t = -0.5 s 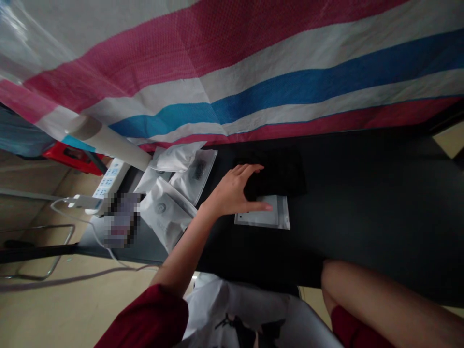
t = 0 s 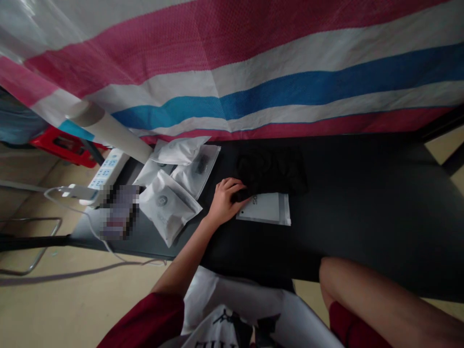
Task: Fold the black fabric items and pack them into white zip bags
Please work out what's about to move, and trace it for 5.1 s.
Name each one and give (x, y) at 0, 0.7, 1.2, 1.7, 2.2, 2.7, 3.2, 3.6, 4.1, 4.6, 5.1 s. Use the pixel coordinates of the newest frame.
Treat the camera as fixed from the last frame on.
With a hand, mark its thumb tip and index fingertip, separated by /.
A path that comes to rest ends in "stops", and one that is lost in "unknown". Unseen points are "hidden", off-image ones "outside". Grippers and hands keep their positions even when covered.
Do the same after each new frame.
black fabric item: (270, 172) (260, 169) (262, 168) (265, 177) (268, 183) (267, 189) (260, 200) (258, 209) (263, 201) (262, 194) (270, 187)
white zip bag: (264, 208) (264, 208) (264, 208) (264, 208) (264, 208) (266, 209) (269, 218) (278, 206) (278, 206) (249, 231) (242, 210)
left hand: (247, 195)/(246, 188) (243, 165)/(237, 168) (237, 164)/(226, 153) (237, 172)/(241, 170) (235, 178)/(241, 179) (230, 203)/(242, 204) (242, 225)/(251, 214) (255, 245)/(259, 228) (262, 205)/(262, 197) (251, 223)/(250, 204) (254, 253)/(258, 229)

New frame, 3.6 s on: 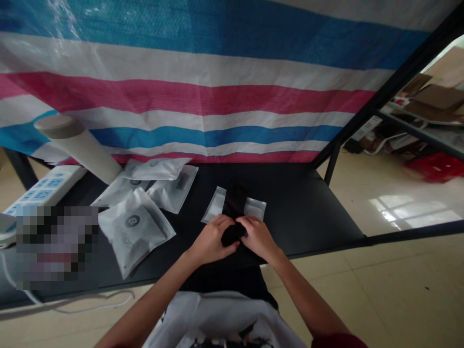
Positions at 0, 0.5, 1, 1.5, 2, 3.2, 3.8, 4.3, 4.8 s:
black fabric item: (234, 213) (237, 206) (236, 202) (240, 198) (239, 194) (237, 195) hidden hidden hidden
white zip bag: (248, 209) (248, 209) (231, 224) (222, 215) (215, 200) (225, 179) (229, 175) (223, 177) (221, 177)
left hand: (235, 241)/(236, 227) (237, 210)/(236, 205) (232, 219)/(230, 206) (234, 249)/(235, 229) (231, 227)/(225, 212) (227, 196)/(228, 199) (218, 203)/(227, 191) (230, 202)/(233, 198) (229, 202)/(231, 204)
right hand: (241, 233)/(232, 222) (238, 222)/(239, 207) (237, 207)/(238, 204) (242, 200)/(243, 189) (241, 199)/(237, 188) (238, 188)/(236, 185) (233, 191)/(237, 188) (232, 196)/(233, 192) (230, 197)/(234, 192)

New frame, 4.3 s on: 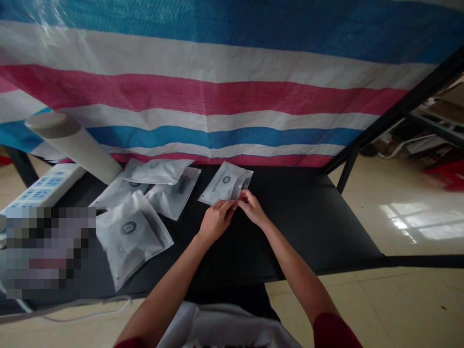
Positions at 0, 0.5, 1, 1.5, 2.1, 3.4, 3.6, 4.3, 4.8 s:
white zip bag: (227, 184) (225, 183) (239, 217) (266, 215) (312, 189) (324, 184) stops
white zip bag: (131, 236) (131, 236) (131, 236) (131, 236) (131, 236) (218, 248) (223, 245) (219, 252) (221, 257)
left hand: (234, 210)/(237, 206) (232, 210)/(234, 212) (255, 245)/(261, 245) (279, 306)/(278, 304) (211, 268)/(218, 269) (225, 259)/(224, 236) (230, 214)/(227, 201) (230, 202)/(228, 209) (232, 212)/(236, 216)
right hand: (236, 203)/(237, 198) (234, 204)/(239, 198) (251, 200)/(258, 195) (281, 195)/(285, 189) (298, 201)/(292, 192) (237, 205)/(233, 202) (234, 194)/(234, 200) (233, 208)/(238, 215) (234, 212)/(234, 216)

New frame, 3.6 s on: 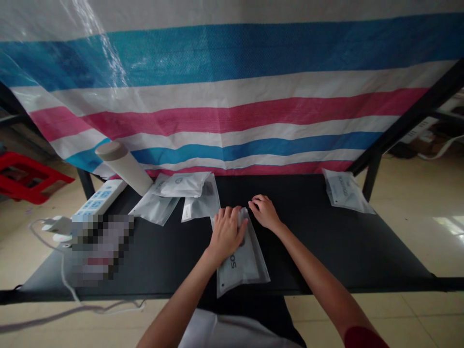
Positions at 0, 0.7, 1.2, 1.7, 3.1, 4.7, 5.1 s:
white zip bag: (239, 251) (235, 259) (234, 263) (231, 249) (250, 222) (258, 220) (258, 220)
left hand: (245, 221)/(241, 209) (245, 210)/(244, 217) (248, 219)/(251, 224) (240, 206)/(243, 211) (260, 220)/(256, 203) (229, 195)/(226, 193) (231, 210)/(234, 211)
right hand: (249, 203)/(249, 209) (248, 216)/(254, 223) (249, 220)/(250, 224) (252, 243)/(255, 255) (267, 214)/(267, 211) (291, 192)/(295, 189) (291, 191)/(291, 190)

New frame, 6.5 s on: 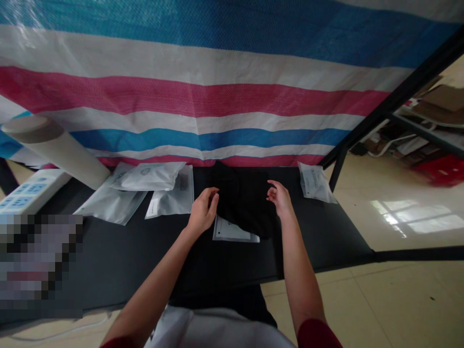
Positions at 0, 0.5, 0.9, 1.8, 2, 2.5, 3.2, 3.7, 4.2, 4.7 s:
black fabric item: (242, 200) (242, 203) (233, 205) (229, 204) (229, 205) (228, 203) (227, 201) (226, 202) (237, 206) (238, 206)
left hand: (218, 195)/(220, 191) (230, 211)/(226, 192) (195, 193)/(192, 191) (214, 200)/(206, 186) (227, 216)/(219, 187) unknown
right hand: (273, 182)/(268, 182) (257, 190)/(256, 191) (254, 194)/(253, 193) (253, 196)/(254, 192) (242, 205)/(251, 184) (242, 212)/(251, 187) (262, 179)/(263, 182) (264, 178)/(265, 183) (268, 177)/(267, 174) (272, 181)/(274, 178)

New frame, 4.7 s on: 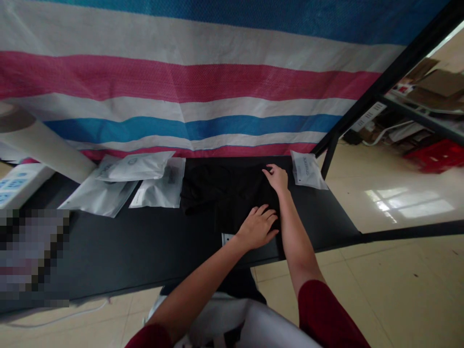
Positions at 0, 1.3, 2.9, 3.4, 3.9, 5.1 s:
black fabric item: (231, 196) (225, 195) (213, 197) (213, 197) (213, 200) (228, 202)
left hand: (279, 232)/(277, 221) (186, 190)/(178, 179) unknown
right hand: (264, 170)/(267, 167) (248, 180)/(249, 175) (240, 184)/(241, 180) (240, 184)/(240, 180) (242, 183)/(240, 179) (262, 239)/(252, 220)

